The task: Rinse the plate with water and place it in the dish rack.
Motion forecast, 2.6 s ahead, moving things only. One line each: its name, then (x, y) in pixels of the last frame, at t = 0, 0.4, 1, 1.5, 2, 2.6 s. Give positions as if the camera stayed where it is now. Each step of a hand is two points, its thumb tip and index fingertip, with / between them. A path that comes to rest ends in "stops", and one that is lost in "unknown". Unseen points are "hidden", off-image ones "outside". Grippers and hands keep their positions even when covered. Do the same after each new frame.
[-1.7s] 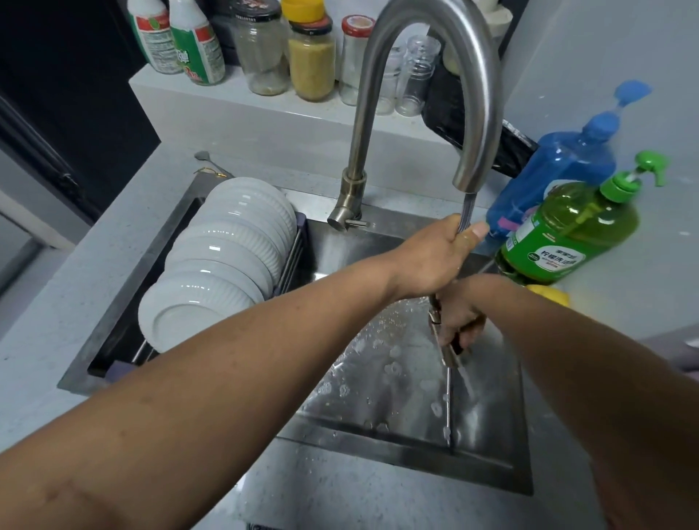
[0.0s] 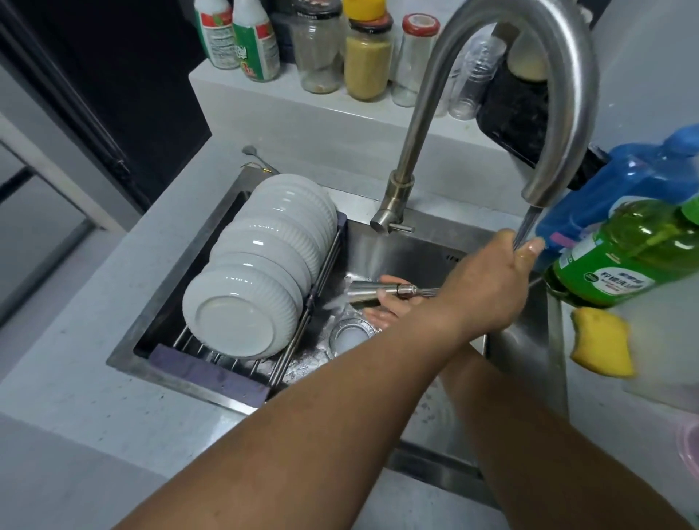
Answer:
steel pull-out faucet spray head: hidden hidden (425, 326) (452, 334) (485, 240) (482, 241)
left hand: (538, 234)/(523, 256) (541, 237)/(527, 261) (526, 228)/(516, 249) (517, 245)/(501, 215) (398, 221)/(401, 212) (409, 229)/(418, 219)

